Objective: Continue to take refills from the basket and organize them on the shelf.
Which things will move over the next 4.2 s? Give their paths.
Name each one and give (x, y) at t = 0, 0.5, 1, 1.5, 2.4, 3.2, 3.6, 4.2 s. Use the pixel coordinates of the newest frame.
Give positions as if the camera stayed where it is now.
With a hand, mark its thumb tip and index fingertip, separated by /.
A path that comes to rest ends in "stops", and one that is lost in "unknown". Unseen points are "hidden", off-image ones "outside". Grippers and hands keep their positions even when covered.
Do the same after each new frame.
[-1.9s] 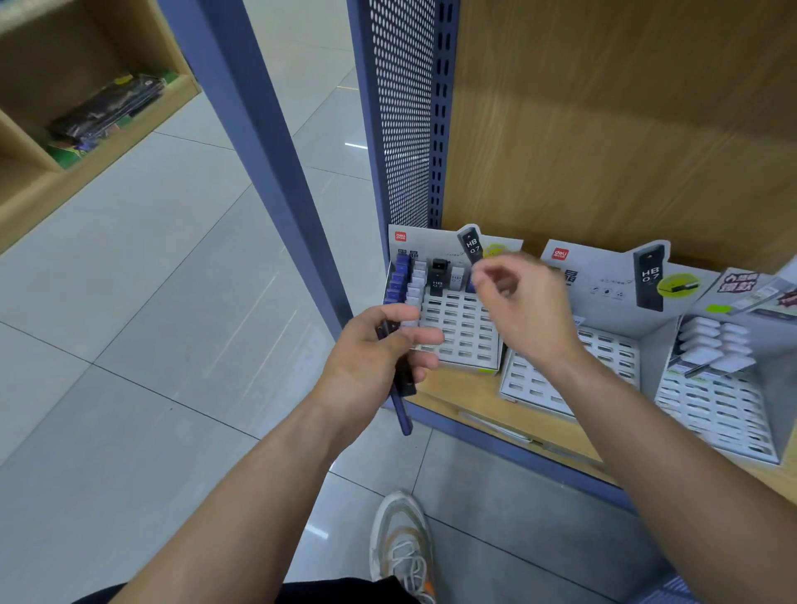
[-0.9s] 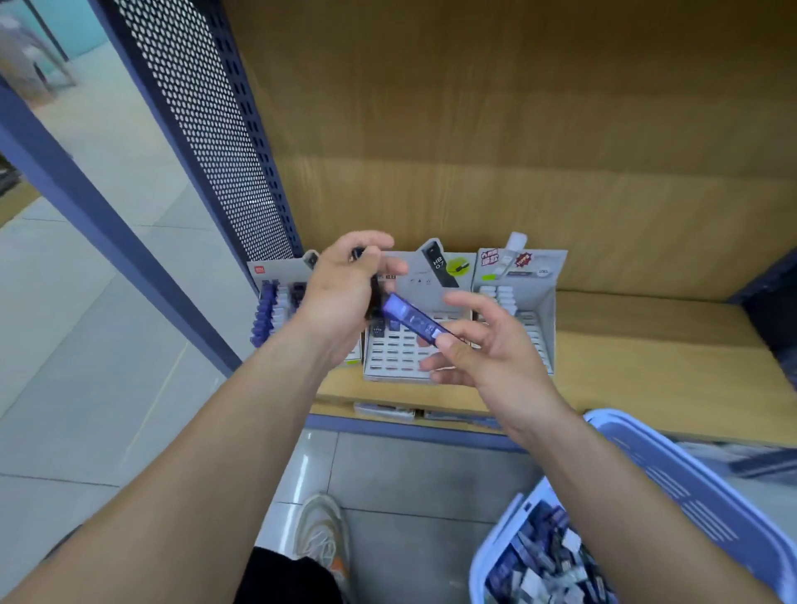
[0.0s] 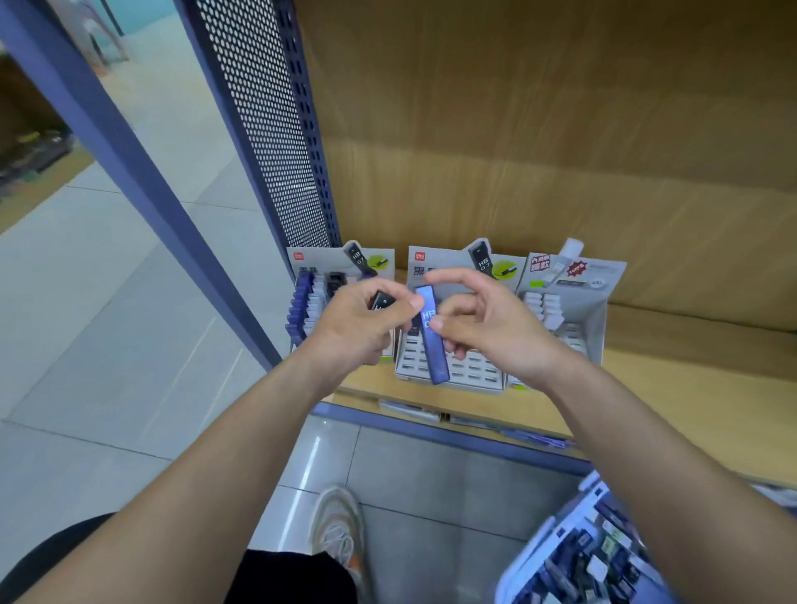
blue lead refill case: (432, 334) (372, 294) stops
black lead refill case: (384, 304) (296, 331) (298, 323) (297, 315) (406, 330) (404, 325) (404, 325) (426, 341)
blue plastic shopping basket: (598, 560) (598, 560) (598, 560) (598, 560) (598, 560) (598, 560) (598, 560) outside
left hand: (420, 297)/(415, 305) (313, 333)/(324, 326) (312, 341)/(326, 314) (306, 328)/(314, 305) (382, 363)/(372, 351) (406, 353)/(383, 337) (401, 355)/(382, 342) (554, 506)/(532, 462)
right hand: (432, 322)/(421, 285) (377, 275)/(373, 268) (374, 279)/(372, 272) (371, 277)/(367, 271) (427, 319)/(425, 314) (415, 325)/(412, 318) (412, 328)/(410, 318) (638, 474)/(637, 454)

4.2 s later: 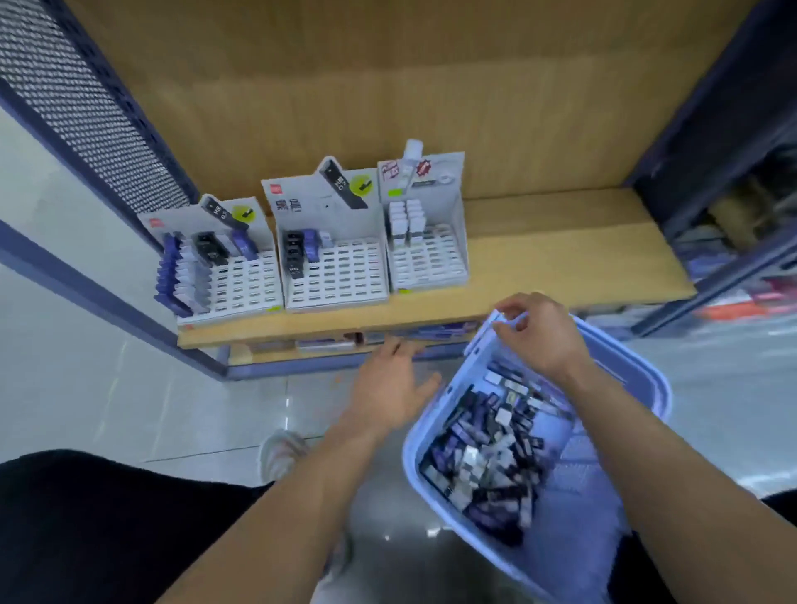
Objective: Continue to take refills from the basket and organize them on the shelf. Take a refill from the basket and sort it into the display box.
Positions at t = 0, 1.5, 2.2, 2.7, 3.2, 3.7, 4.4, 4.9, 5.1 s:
blue plastic shopping basket: (536, 442) (525, 459) stops
bunch of assorted refill cases: (483, 455) (483, 455) (485, 452) (497, 443) (495, 447) (491, 449) (501, 428) (508, 390) (520, 380)
black lead refill case: hidden hidden hidden hidden hidden hidden hidden (567, 403) (589, 390)
left hand: (437, 371)/(419, 346) (480, 480)/(449, 447) (488, 466)/(457, 442) (498, 438)/(470, 421) (507, 443)/(488, 430) (505, 438)/(497, 436) (522, 422)/(494, 409) (530, 384)/(488, 359) (553, 378)/(515, 360)
right hand: (498, 326)/(498, 312) (491, 462)/(523, 448) (501, 445)/(520, 447) (514, 440)/(515, 441) (512, 433)/(499, 443) (502, 446)/(505, 458) (531, 432)/(526, 434) (572, 376)/(545, 374) (581, 366)/(568, 366)

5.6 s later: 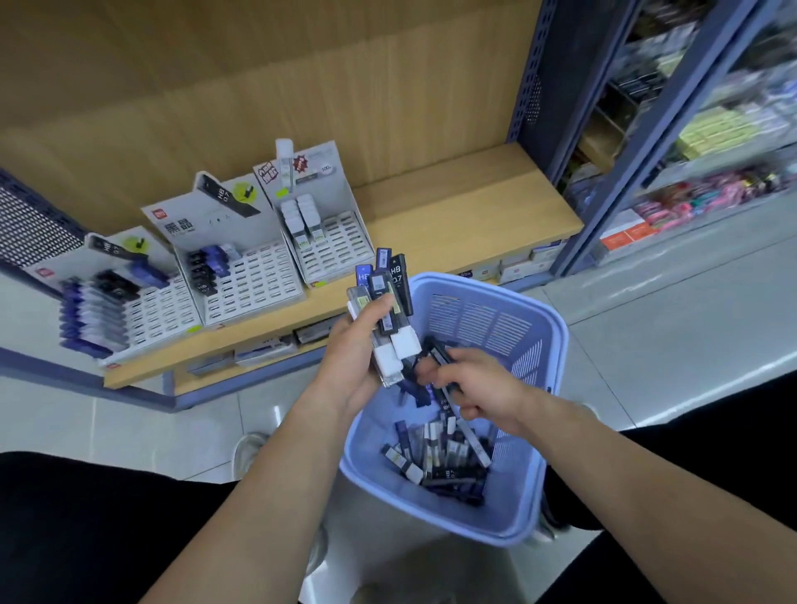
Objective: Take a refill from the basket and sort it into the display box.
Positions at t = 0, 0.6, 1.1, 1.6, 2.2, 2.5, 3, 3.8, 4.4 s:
bunch of assorted refill cases: (384, 318) (375, 303) (414, 344) (422, 348) (414, 353) (412, 353) (413, 353) (385, 342) (283, 325)
black lead refill case: (441, 356) (480, 341) (498, 287) (475, 301) (464, 308) (467, 306) (460, 307) (450, 300) (361, 304)
blue HB 0.7 refill case: (415, 391) (441, 362) (455, 339) (447, 361) (437, 363) (438, 359) (432, 360) (402, 347) (303, 328)
left hand: (400, 300)/(404, 312) (388, 278)/(386, 289) (429, 340)/(429, 335) (444, 346)/(439, 335) (434, 350)/(427, 338) (432, 348)/(430, 337) (439, 347)/(431, 335) (407, 336)/(400, 325) (308, 313)/(301, 305)
right hand: (433, 380)/(423, 373) (459, 367)/(455, 357) (465, 306)/(479, 309) (441, 313)/(456, 324) (433, 326)/(443, 330) (439, 327)/(446, 326) (430, 324)/(436, 324) (460, 300)/(446, 301) (392, 280)/(382, 282)

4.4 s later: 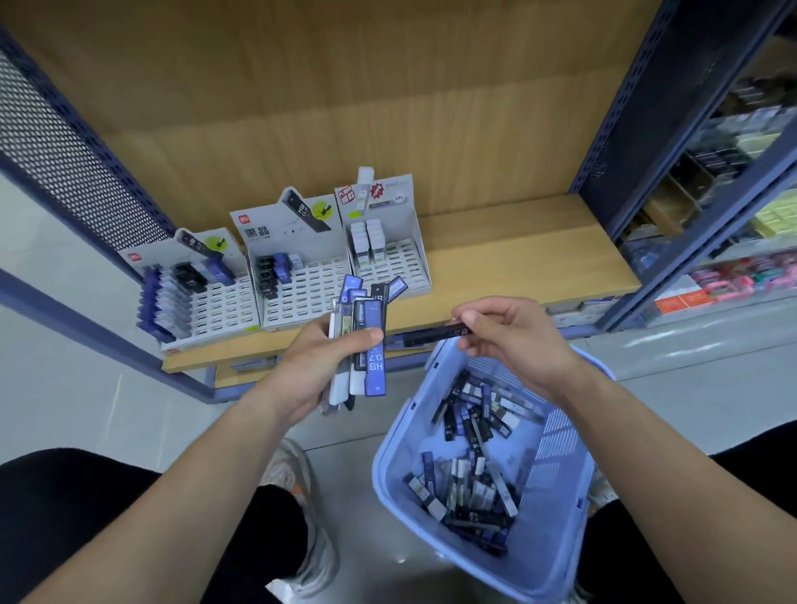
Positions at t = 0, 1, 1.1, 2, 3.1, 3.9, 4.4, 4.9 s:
bunch of assorted refill cases: (357, 342) (90, 369) (99, 371) (108, 362) (127, 333) (175, 305) (191, 305) (201, 321)
black lead refill case: (433, 334) (198, 280) (194, 280) (187, 285) stops
blue HB 0.7 refill case: (375, 349) (114, 373) (120, 375) (126, 371) (146, 339) (193, 307) (209, 308) (218, 325)
blue lead refill case: (394, 290) (121, 316) (127, 318) (128, 319) (158, 283) (272, 254) (299, 257) (290, 273)
left hand: (383, 335)/(376, 326) (117, 357)/(114, 353) (125, 358)/(120, 352) (129, 352)/(121, 342) (146, 324)/(150, 314) (193, 291)/(195, 287) (210, 295)/(211, 291) (223, 311)/(220, 307)
right hand: (464, 315)/(454, 316) (200, 267)/(198, 259) (193, 268)/(192, 261) (187, 276)/(184, 270) (163, 283)/(157, 286) (278, 264)/(270, 241) (286, 247)/(284, 270) (280, 262)/(288, 255)

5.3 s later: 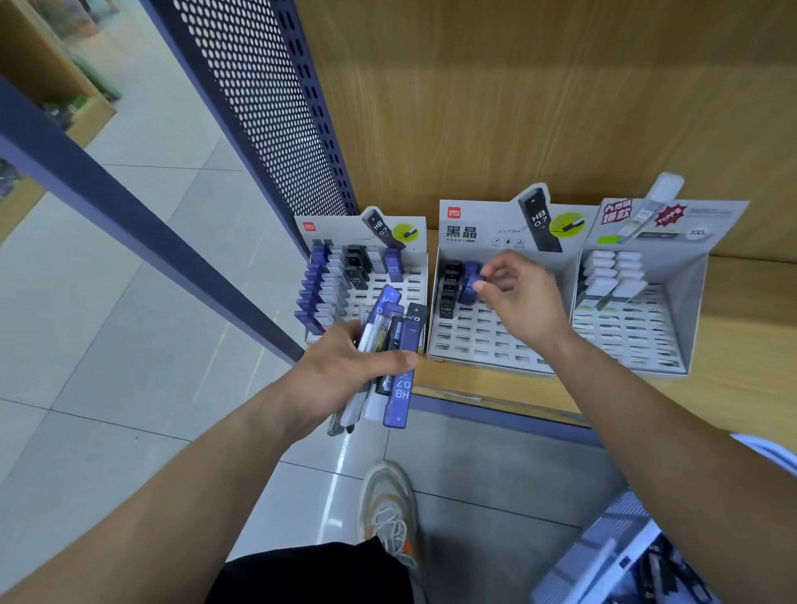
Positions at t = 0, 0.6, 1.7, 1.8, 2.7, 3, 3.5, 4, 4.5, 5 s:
bunch of assorted refill cases: (382, 359) (381, 358) (423, 330) (420, 325) (301, 357) (302, 355) (304, 350) (316, 350) (349, 370) (355, 350)
blue HB 0.7 refill case: (403, 372) (402, 371) (472, 321) (474, 314) (389, 266) (395, 274) stops
black lead refill case: (416, 315) (415, 314) hidden hidden hidden hidden hidden (347, 298) (395, 340) (431, 315)
black lead refill case: hidden hidden (443, 310) (438, 306) (316, 345) (317, 343) (318, 338) (331, 338) (367, 361) (371, 336)
left hand: (419, 362)/(410, 347) (415, 359)/(408, 342) (467, 311)/(467, 309) (460, 306)/(458, 301) (332, 341)/(327, 333) (331, 335)/(324, 327) (333, 331)/(325, 324) (348, 332)/(344, 323) (388, 361)/(390, 349) (388, 338)/(393, 325)
right hand: (480, 283)/(485, 280) (476, 292)/(471, 289) (469, 331)/(466, 317) (469, 321)/(458, 311) (398, 255)/(393, 247) (407, 264)/(403, 257) (394, 260)/(391, 253) (386, 288)/(379, 278) (395, 328)/(400, 347) (427, 300)/(409, 310)

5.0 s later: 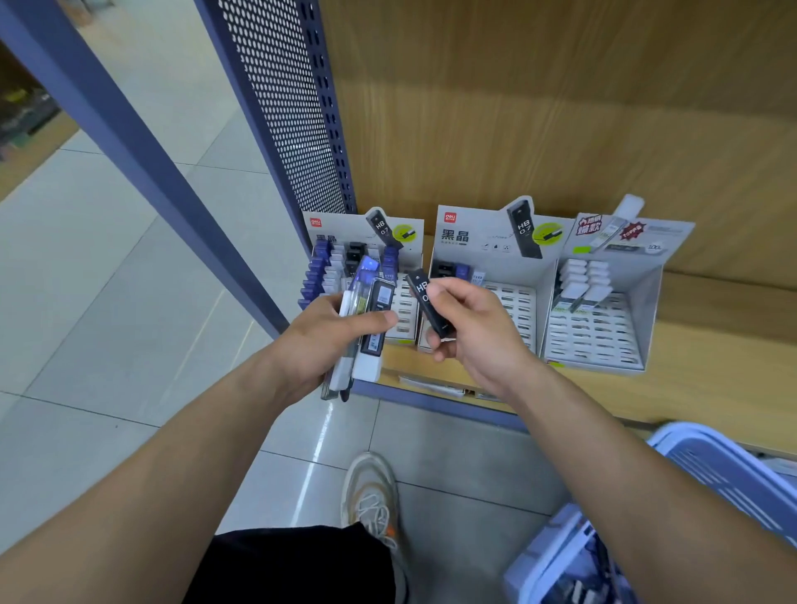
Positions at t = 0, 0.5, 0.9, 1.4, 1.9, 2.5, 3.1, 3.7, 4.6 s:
bunch of assorted refill cases: (362, 329) (357, 341) (368, 349) (368, 343) (377, 335) (400, 324) (375, 326) (369, 326) (363, 328)
black lead refill case: (431, 303) (479, 298) (444, 310) (438, 309) hidden hidden (437, 309) (437, 309) hidden
black lead refill case: (377, 318) (373, 335) (385, 347) (385, 339) (391, 326) (433, 307) (473, 309) (452, 319) (435, 318)
left hand: (394, 319)/(397, 309) (393, 334)/(389, 323) (405, 347)/(395, 338) (405, 340)/(399, 331) (409, 326)/(408, 319) (431, 301)/(436, 305) (407, 304)/(401, 310) (404, 307)/(398, 306) (397, 307)/(393, 307)
right hand: (429, 287)/(413, 296) (480, 284)/(477, 267) (449, 299)/(454, 293) (439, 310)/(439, 304) (412, 327)/(409, 296) (424, 326)/(439, 281) (477, 298)/(471, 289) (465, 317)/(463, 303) (434, 307)/(428, 301)

